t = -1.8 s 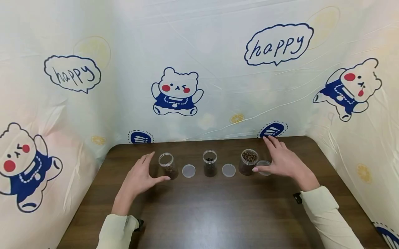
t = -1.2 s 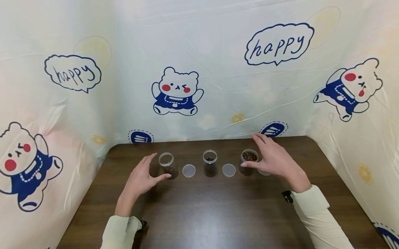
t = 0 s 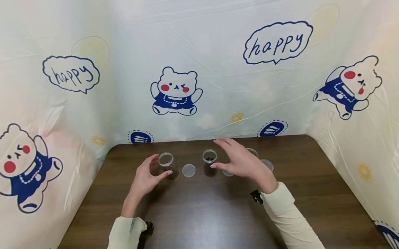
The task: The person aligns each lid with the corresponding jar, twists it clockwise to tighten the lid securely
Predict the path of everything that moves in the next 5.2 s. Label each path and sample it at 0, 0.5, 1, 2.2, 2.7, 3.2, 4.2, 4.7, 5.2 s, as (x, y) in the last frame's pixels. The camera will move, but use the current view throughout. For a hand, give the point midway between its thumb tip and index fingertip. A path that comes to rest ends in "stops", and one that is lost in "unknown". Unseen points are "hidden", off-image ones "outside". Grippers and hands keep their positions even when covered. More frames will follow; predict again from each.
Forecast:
clear jar of brown beans: (168, 167) (168, 167) (168, 167) (168, 166) (168, 166) (168, 166) (172, 166) (180, 169) (192, 176)
round translucent plastic lid: (188, 170) (188, 170) (188, 170) (188, 170) (187, 171) (186, 172) (188, 173) (198, 178) (215, 181)
left hand: (159, 163) (159, 164) (161, 164) (164, 164) (166, 165) (165, 166) (170, 167) (179, 170) (191, 177)
right hand: (207, 154) (195, 158) (181, 167) (177, 173) (180, 172) (181, 173) (180, 174) (189, 179) (205, 181)

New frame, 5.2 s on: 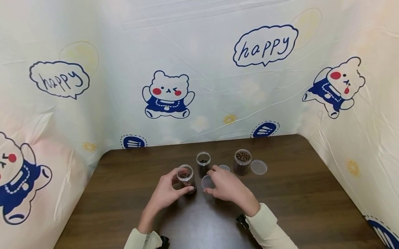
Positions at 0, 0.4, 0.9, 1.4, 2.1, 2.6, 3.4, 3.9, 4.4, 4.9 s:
clear jar of brown beans: (186, 179) (197, 184) (207, 189) stops
round translucent plastic lid: (208, 183) (216, 187) (223, 192) (225, 193) (226, 193) (226, 193) (231, 176) (230, 177) (221, 179) (213, 180)
left hand: (185, 180) (196, 185) (205, 190) (207, 190) stops
right hand: (200, 184) (209, 188) (216, 192) (218, 193) (220, 195) (220, 196) (223, 177) (221, 179) (212, 182) (204, 184)

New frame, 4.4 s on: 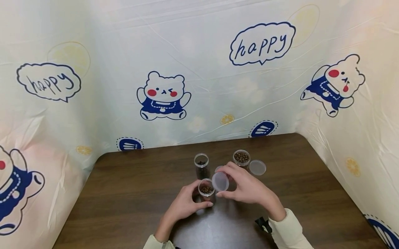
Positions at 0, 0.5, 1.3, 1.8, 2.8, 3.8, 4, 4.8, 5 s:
round translucent plastic lid: (220, 182) (211, 184) (207, 186) stops
right hand: (211, 185) (202, 188) (198, 188) (198, 189) (199, 190) (196, 191) (197, 187) stops

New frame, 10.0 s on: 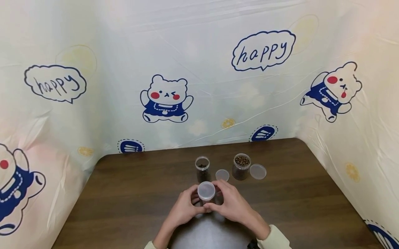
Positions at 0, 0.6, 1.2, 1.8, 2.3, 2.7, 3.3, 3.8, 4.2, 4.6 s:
clear jar of brown beans: (207, 200) (203, 198) (192, 192) (177, 185) (167, 178) (164, 178) stops
round translucent plastic lid: (206, 190) (202, 188) (191, 183) (174, 175) (164, 170) (161, 169) stops
left hand: (203, 199) (199, 198) (188, 192) (171, 185) (161, 179) (157, 178) stops
right hand: (199, 196) (196, 195) (186, 189) (170, 181) (160, 174) (157, 173) stops

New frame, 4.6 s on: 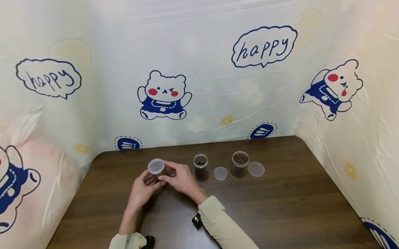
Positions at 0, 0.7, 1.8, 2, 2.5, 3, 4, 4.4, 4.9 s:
left hand: (154, 175) (148, 169) (175, 164) (182, 165) (191, 167) (193, 166) (197, 166) stops
right hand: (154, 169) (158, 168) (195, 163) (202, 166) (205, 170) (208, 173) stops

